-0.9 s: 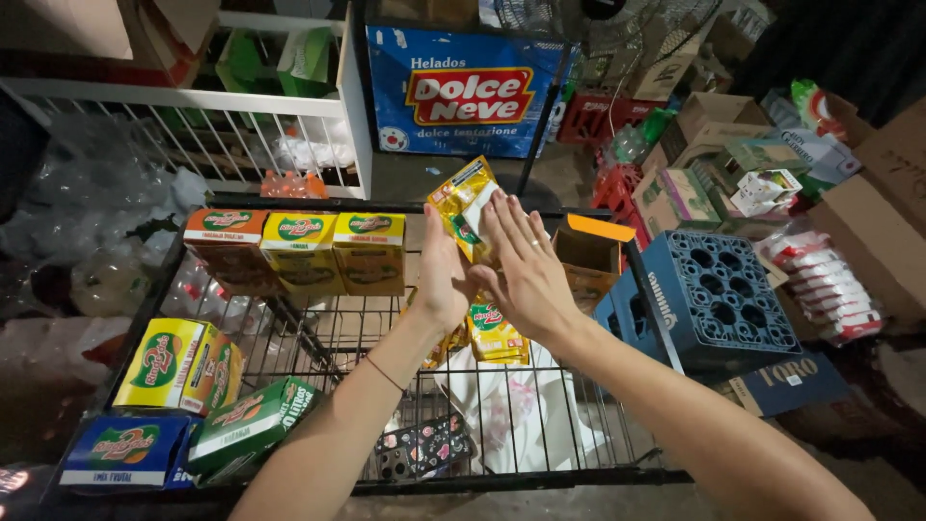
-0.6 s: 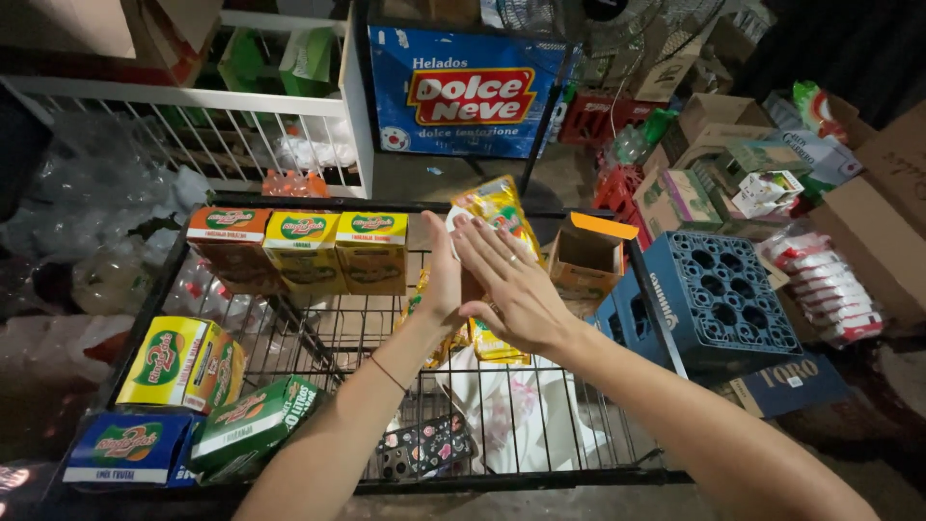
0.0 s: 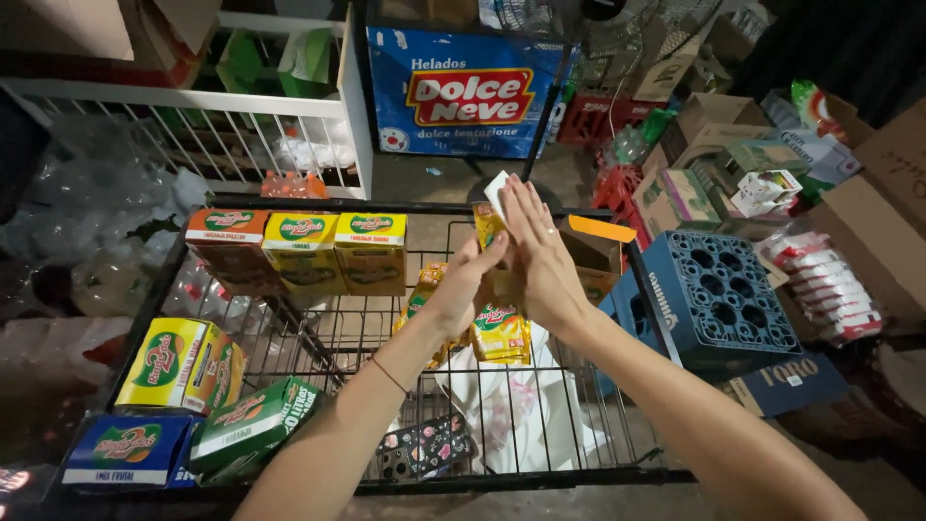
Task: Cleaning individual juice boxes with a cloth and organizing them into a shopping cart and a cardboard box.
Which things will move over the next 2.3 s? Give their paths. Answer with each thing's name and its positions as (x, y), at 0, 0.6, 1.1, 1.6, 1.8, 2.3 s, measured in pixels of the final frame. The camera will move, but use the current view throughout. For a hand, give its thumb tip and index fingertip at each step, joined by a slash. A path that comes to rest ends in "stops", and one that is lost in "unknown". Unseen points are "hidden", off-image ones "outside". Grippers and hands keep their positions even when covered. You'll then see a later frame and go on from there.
yellow juice packet: (491, 239) (504, 242) (531, 216) (591, 227) (604, 241) hidden
small white cloth: (499, 194) (500, 192) (497, 251) (511, 241) (518, 245) (517, 247)
left hand: (520, 238)/(523, 221) (494, 215)/(483, 230) (513, 243)/(501, 251) (527, 277)/(518, 236) (543, 295)/(523, 244) (533, 310)/(520, 249)
right hand: (494, 255)/(507, 188) (544, 215)/(528, 203) (548, 204)/(559, 193) (581, 240)/(593, 223) (605, 246)/(598, 237) (567, 309)/(567, 305)

